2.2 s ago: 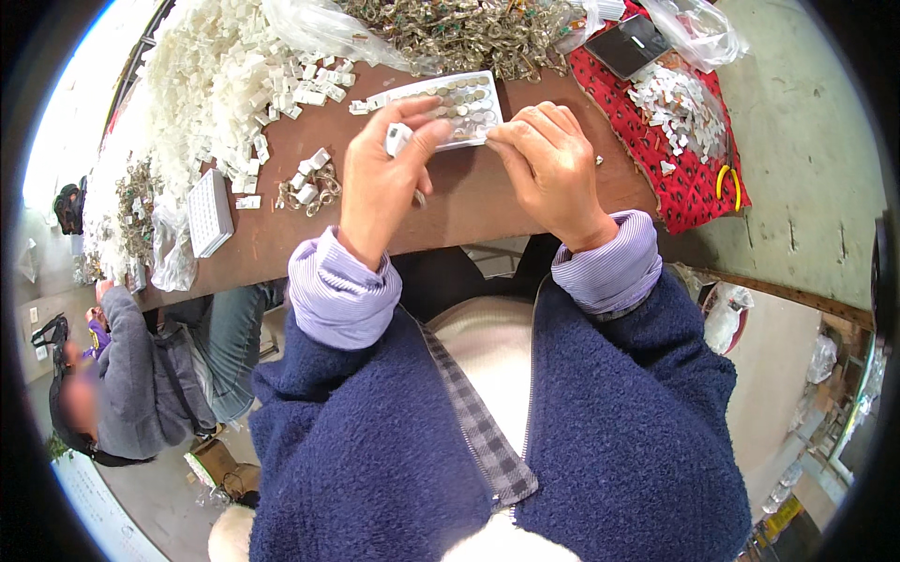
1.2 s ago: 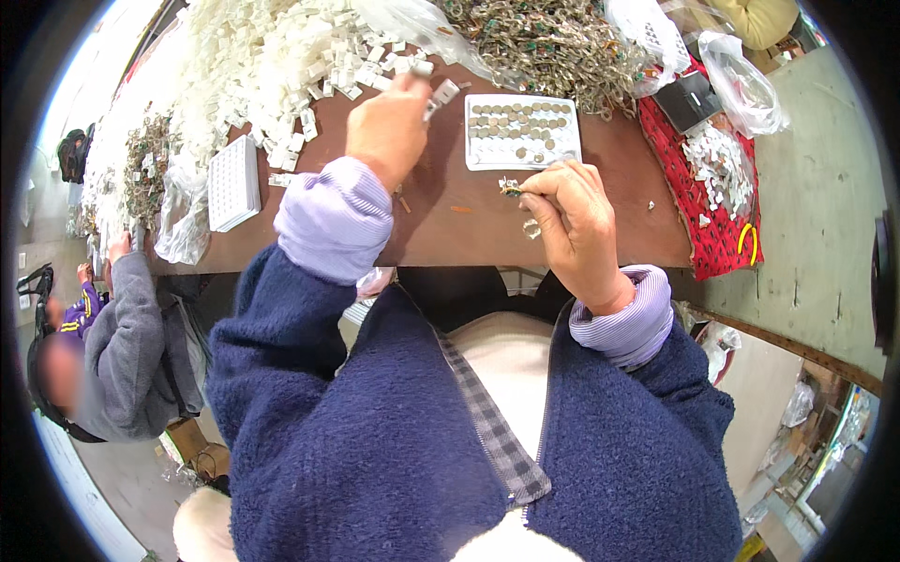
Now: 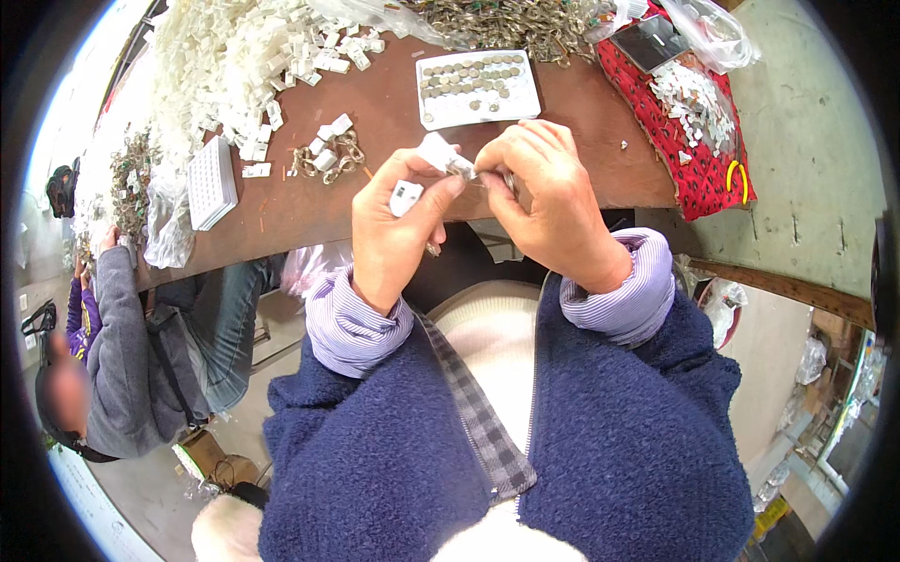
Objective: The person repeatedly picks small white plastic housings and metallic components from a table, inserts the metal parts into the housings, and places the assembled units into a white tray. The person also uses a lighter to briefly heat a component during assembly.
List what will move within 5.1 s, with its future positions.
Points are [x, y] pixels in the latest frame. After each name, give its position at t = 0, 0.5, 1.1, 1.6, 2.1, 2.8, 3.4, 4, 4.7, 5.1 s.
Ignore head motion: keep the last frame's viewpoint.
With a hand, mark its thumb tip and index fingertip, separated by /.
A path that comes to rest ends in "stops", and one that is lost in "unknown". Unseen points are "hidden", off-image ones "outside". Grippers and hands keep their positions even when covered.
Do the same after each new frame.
white battery case with coiled wire: [405, 198] [428, 185] [388, 163] [390, 165] [384, 168] [437, 177] [368, 172] [434, 172] [425, 182] [424, 174]
coiled LED wire with circuit board: [485, 174] [500, 183] [452, 170] [450, 168] [446, 172] [492, 186] [418, 162] [483, 173] stops
white hinged plastic housing: [444, 155] [475, 148] [425, 120] [427, 120] [423, 121] [485, 141] [390, 128] [479, 132] [484, 159] [477, 160]
left hand: [457, 185]/[448, 165] [473, 170]/[471, 161] [416, 134]/[434, 130] [416, 136]/[435, 126] [411, 139]/[430, 127] [485, 167]/[485, 142] [401, 146]/[405, 135] [479, 156]/[484, 144] [470, 172]/[482, 154] [462, 162]/[475, 145]
right hand: [490, 178]/[490, 171] [505, 180]/[510, 170] [499, 109]/[497, 98] [504, 115]/[500, 105] [487, 106]/[482, 99] [498, 155]/[494, 142] [439, 120]/[431, 107] [509, 154]/[503, 134] [501, 154]/[509, 141] [483, 178]/[478, 145]

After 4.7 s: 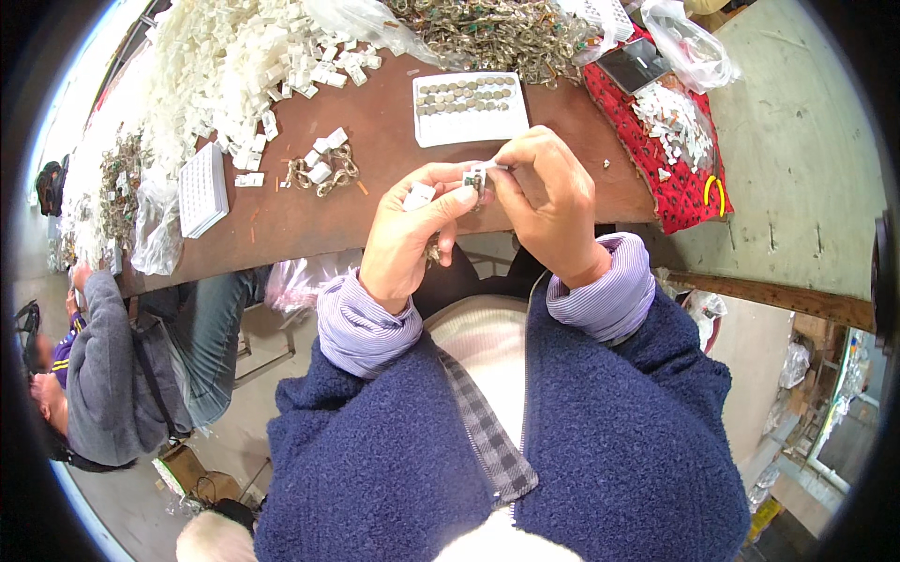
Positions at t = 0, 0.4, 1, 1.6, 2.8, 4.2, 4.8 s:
white battery case with coiled wire: [419, 197] [418, 189] [415, 195] [441, 112] [415, 196] [374, 193] [399, 220]
white hinged plastic housing: [477, 176] [470, 177] [470, 177] [481, 99] hidden hidden hidden
coiled LED wire with circuit board: hidden hidden hidden hidden [480, 169] [440, 168] [495, 251]
white hinged plastic housing: hidden hidden hidden hidden hidden [412, 151] [446, 188]
left hand: [464, 188]/[474, 171] [456, 179]/[467, 163] [451, 177]/[474, 164] [478, 112]/[466, 110] [467, 176]/[467, 160] [421, 175]/[411, 152] [458, 223]/[434, 203]
right hand: [492, 172]/[501, 160] [475, 194]/[473, 162] [491, 158]/[488, 140] [485, 123]/[485, 112] [495, 179]/[497, 172] [454, 173]/[459, 175] [473, 223]/[473, 221]

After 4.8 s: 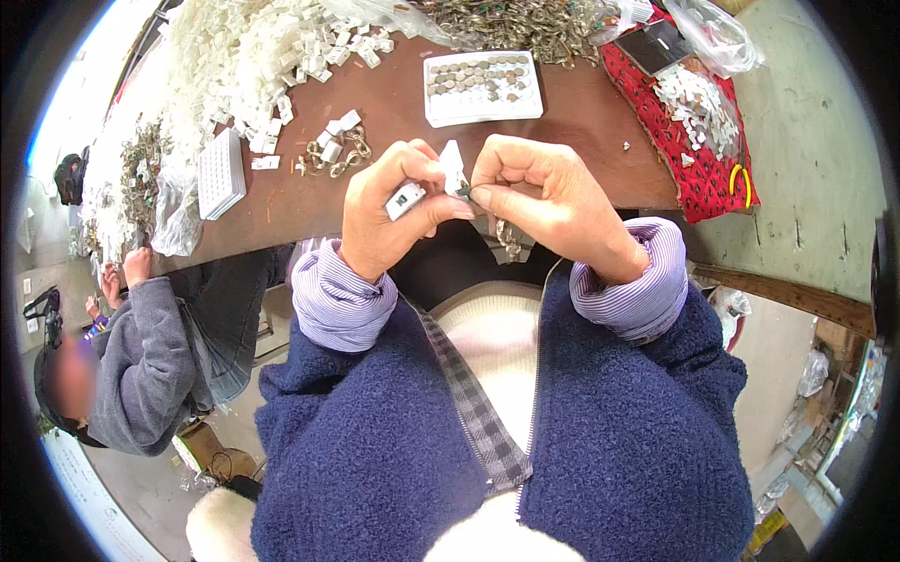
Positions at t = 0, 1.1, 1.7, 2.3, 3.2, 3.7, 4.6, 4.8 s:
white battery case with coiled wire: [405, 200] [418, 166] [405, 148] [417, 150] [443, 170] [408, 156] [456, 168] [450, 165]
coiled LED wire with circuit board: [503, 232] [473, 171] [468, 149] [481, 153] [495, 184] [454, 162] hidden hidden
white hinged plastic housing: [453, 167] [465, 127] [447, 105] [459, 107] [481, 146] [451, 114] [508, 132] [502, 131]
left hand: [466, 203]/[440, 182] [459, 144]/[468, 135] [431, 117]/[447, 112] [444, 121]/[452, 114] [488, 162]/[487, 140] [438, 135]/[449, 125] [507, 160]/[503, 139] [498, 154]/[499, 137]
right hand: [481, 203]/[481, 201] [504, 146]/[506, 130] [515, 105]/[507, 99] [524, 112]/[515, 104] [496, 149]/[483, 131] [502, 83]/[502, 77] [526, 157]/[521, 150] [520, 147]/[518, 133]

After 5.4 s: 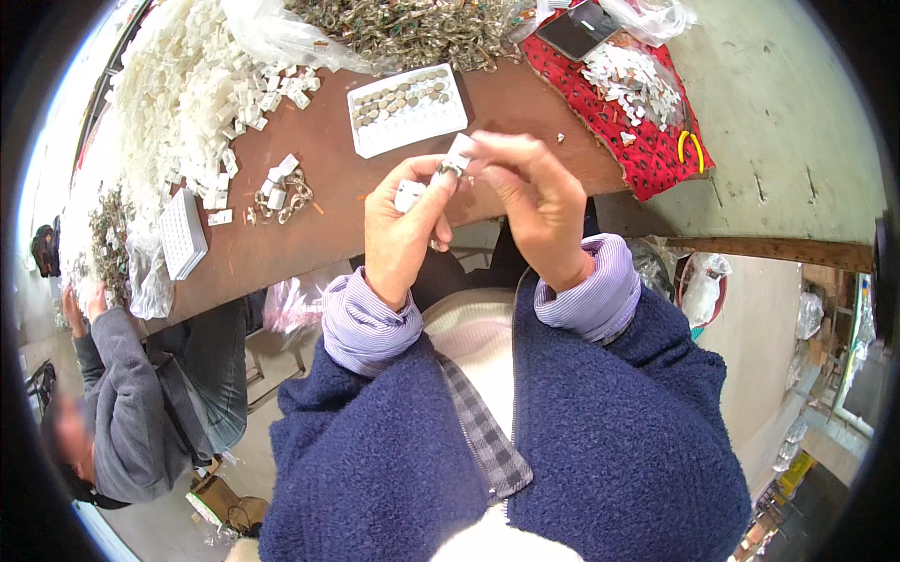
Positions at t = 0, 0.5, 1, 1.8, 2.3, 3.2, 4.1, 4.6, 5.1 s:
white battery case with coiled wire: [409, 195] [424, 195] [513, 153] [504, 162] [446, 169] [470, 154] [295, 140] [264, 122] [338, 217]
coiled LED wire with circuit board: hidden hidden [567, 183] [549, 195] hidden hidden hidden hidden hidden
white hinged plastic housing: [457, 156] [479, 174] [554, 154] [559, 167] [495, 157] [487, 159] hidden hidden hidden
coiled LED wire with circuit board: hidden hidden hidden hidden hidden hidden [440, 175] [421, 176] [412, 186]
white hinged plastic housing: hidden hidden hidden hidden hidden hidden hidden [313, 100] [390, 174]
left hand: [449, 178]/[455, 166] [469, 183]/[470, 170] [545, 144]/[545, 152] [545, 158]/[557, 159] [485, 161]/[488, 161] [516, 155]/[505, 142] [342, 127]/[334, 117] [301, 116]/[298, 106] [388, 197]/[382, 167]
right hand: [487, 166]/[480, 146] [491, 173]/[497, 163] [588, 169]/[595, 150] [576, 166]/[584, 162] [512, 163]/[516, 161] [525, 176]/[509, 126] [457, 173]/[457, 165] [434, 182]/[437, 175] [420, 190]/[424, 193]

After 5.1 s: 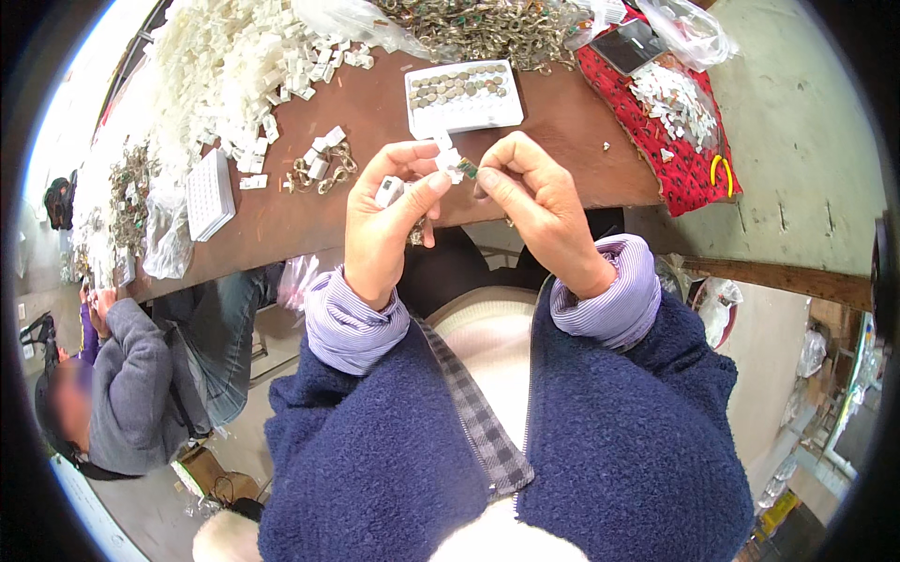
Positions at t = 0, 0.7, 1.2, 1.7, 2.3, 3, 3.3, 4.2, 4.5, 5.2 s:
white battery case with coiled wire: [390, 191] [435, 202] [419, 190] [359, 173] [362, 171] [376, 171] [353, 173] [445, 175] [450, 187] [551, 148]
coiled LED wire with circuit board: [470, 170] [506, 228] [535, 195] [436, 171] [425, 168] [444, 180] [416, 181] [487, 211] [501, 224] [604, 185]
white hinged plastic housing: [447, 156] [486, 176] [465, 164] [392, 128] [401, 121] [416, 125] [387, 122] [501, 152] [512, 165] [595, 153]
left hand: [444, 178]/[440, 149] [485, 200]/[473, 179] [467, 177]/[467, 173] [383, 142]/[400, 132] [393, 138]/[401, 127] [412, 148]/[419, 136] [384, 144]/[392, 133] [489, 164]/[499, 161] [499, 175]/[512, 164] [589, 147]/[593, 155]
right hand: [478, 175]/[481, 179] [506, 210]/[505, 207] [506, 190]/[514, 185] [457, 99]/[457, 96] [446, 117]/[443, 108] [447, 122]/[434, 101] [439, 102]/[435, 98] [513, 147]/[513, 132] [529, 154]/[535, 144] [660, 164]/[666, 155]

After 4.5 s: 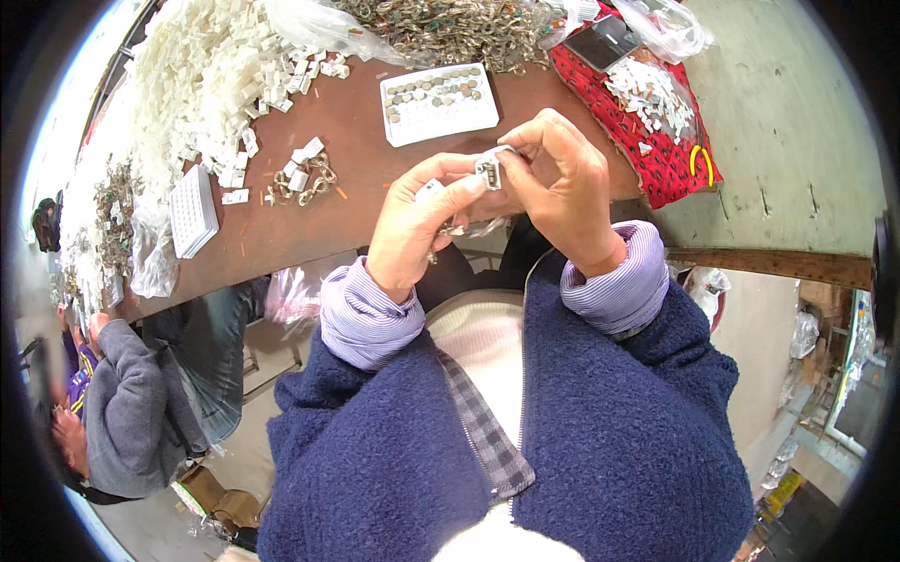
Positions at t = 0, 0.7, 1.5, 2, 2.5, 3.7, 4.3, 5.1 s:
white battery case with coiled wire: [429, 192] [528, 148] [480, 161] [448, 172] [389, 162] [390, 180] hidden hidden
coiled LED wire with circuit board: [481, 226] [582, 182] [575, 209] [510, 189] hidden hidden hidden hidden
white hinged plastic housing: [489, 167] [572, 150] [574, 169] [499, 159] [404, 141] [411, 161] hidden hidden
coiled LED wire with circuit board: hidden hidden hidden hidden [512, 75] [456, 172] [485, 163] [470, 170]
left hand: [476, 178]/[489, 166] [566, 145]/[570, 153] [559, 160]/[569, 164] [490, 159]/[496, 165] [368, 123]/[419, 131] [432, 162]/[418, 148] [285, 129]/[263, 128] [445, 173]/[427, 151]
right hand: [506, 155]/[511, 145] [639, 157]/[643, 149] [591, 172]/[599, 168] [511, 163]/[517, 162] [519, 67]/[522, 62] [477, 167]/[476, 160] [493, 167]/[491, 166] [474, 169]/[478, 167]

